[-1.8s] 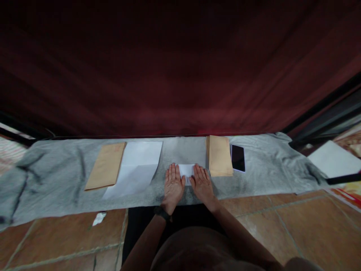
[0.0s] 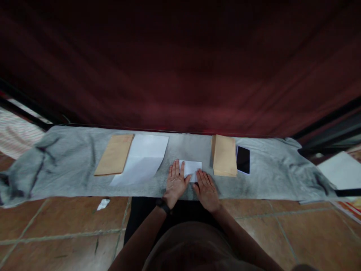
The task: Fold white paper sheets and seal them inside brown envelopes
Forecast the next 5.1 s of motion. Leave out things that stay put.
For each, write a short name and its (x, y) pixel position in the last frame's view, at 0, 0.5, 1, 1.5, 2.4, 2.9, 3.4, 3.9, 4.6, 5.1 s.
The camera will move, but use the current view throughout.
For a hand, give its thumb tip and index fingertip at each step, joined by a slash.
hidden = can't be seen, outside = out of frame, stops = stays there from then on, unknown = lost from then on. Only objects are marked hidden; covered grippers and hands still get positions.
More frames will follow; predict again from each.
left hand: (189, 175)/(183, 163) (185, 177)/(182, 164) (194, 175)/(193, 164) (187, 174)/(188, 163) (187, 178)/(183, 165) (181, 180)/(178, 167) (181, 180)/(177, 167) (182, 180)/(178, 167) (193, 185)/(198, 174) (195, 175)/(198, 164)
right hand: (195, 185)/(197, 173) (195, 185)/(198, 172) (197, 185)/(197, 173) (192, 173)/(194, 164) (195, 177)/(198, 165) (196, 177)/(198, 165) (198, 181)/(201, 168) (193, 191)/(194, 177) (197, 191)/(198, 178) (196, 191)/(197, 178)

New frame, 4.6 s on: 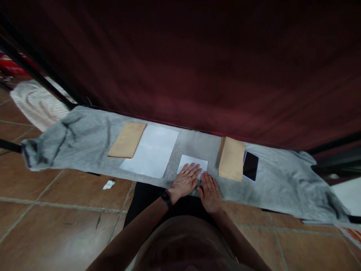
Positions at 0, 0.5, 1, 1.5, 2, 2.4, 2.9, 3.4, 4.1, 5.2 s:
left hand: (196, 180)/(202, 172) (200, 172)/(204, 162) (198, 177)/(202, 167) (188, 181)/(193, 170) (184, 182)/(184, 168) (190, 176)/(191, 165) (190, 170)/(190, 158) (190, 168)/(187, 157) (190, 169)/(187, 157) (200, 182)/(202, 173)
right hand: (199, 188)/(202, 175) (199, 187)/(202, 175) (199, 187)/(201, 175) (195, 187)/(194, 175) (201, 189)/(202, 176) (202, 181)/(201, 171) (200, 171)/(203, 162) (202, 170)/(203, 161) (204, 165)/(200, 163) (202, 166)/(197, 161)

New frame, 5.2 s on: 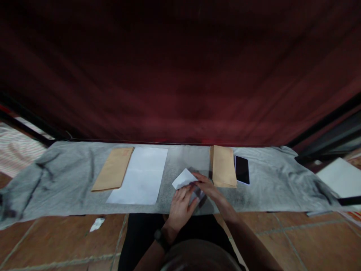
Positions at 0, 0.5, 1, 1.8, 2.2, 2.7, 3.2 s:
left hand: (196, 199)/(196, 188) (176, 185)/(174, 172) (179, 189)/(181, 177) (181, 193)/(178, 179) (186, 188)/(183, 175) (184, 190)/(183, 177) (184, 196)/(184, 183)
right hand: (196, 181)/(190, 176) (191, 174)/(185, 169) (185, 192)/(182, 181) (195, 190)/(196, 177) (195, 189)/(195, 177) (190, 190)/(188, 179) unknown

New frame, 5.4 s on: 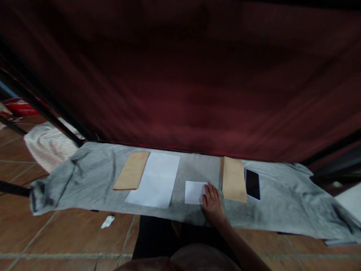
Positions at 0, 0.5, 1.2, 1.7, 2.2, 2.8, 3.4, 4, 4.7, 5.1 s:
right hand: (204, 198)/(204, 188) (205, 197)/(204, 186) (205, 197)/(205, 186) (201, 198)/(202, 187) (202, 195)/(203, 184) (202, 198)/(205, 186) (204, 200)/(205, 187) (200, 202)/(199, 189) (206, 203)/(209, 190) (196, 199)/(196, 188)

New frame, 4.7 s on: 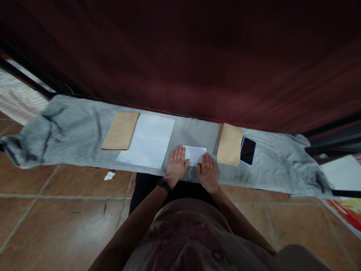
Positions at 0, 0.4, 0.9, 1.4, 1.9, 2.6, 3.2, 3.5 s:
brown envelope: (121, 131) (121, 131) (117, 130) (114, 132) (136, 141) (173, 156) (178, 161) (182, 163)
left hand: (187, 160)/(184, 148) (186, 162)/(184, 150) (132, 138)/(119, 131) (114, 143)/(97, 140) unknown
right hand: (198, 166)/(202, 155) (188, 162)/(189, 152) (187, 164)/(187, 153) (186, 164)/(187, 153) (186, 162)/(187, 153) (191, 165)/(187, 163) (201, 162)/(197, 162) (211, 159)/(207, 155)

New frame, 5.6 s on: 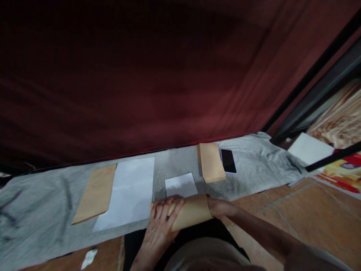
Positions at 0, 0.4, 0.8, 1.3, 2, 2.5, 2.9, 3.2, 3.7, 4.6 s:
folded white paper: (181, 187) (181, 186) (180, 187) (185, 177) (181, 190) (181, 187) (184, 188) (186, 187) hidden hidden
brown envelope: (182, 212) (151, 213) (143, 222) (144, 221) (149, 217) (162, 209) (165, 208) (165, 207) (174, 173) (180, 177)
left hand: (174, 222)/(182, 200) (150, 225)/(141, 206) (144, 233)/(133, 216) (146, 232)/(134, 214) (151, 227)/(142, 209) (166, 217)/(154, 202) (167, 217)/(155, 201) (165, 215)/(157, 199) (166, 200)/(161, 194) (182, 197)/(178, 196)
right hand: (195, 193)/(196, 188) (194, 184)/(195, 177) (190, 187)/(194, 180) (197, 175)/(199, 178) (192, 183)/(194, 187) (185, 192)/(181, 196) (186, 194)/(183, 193) (188, 194)/(185, 180) (189, 187)/(188, 183) (193, 188)/(194, 189)

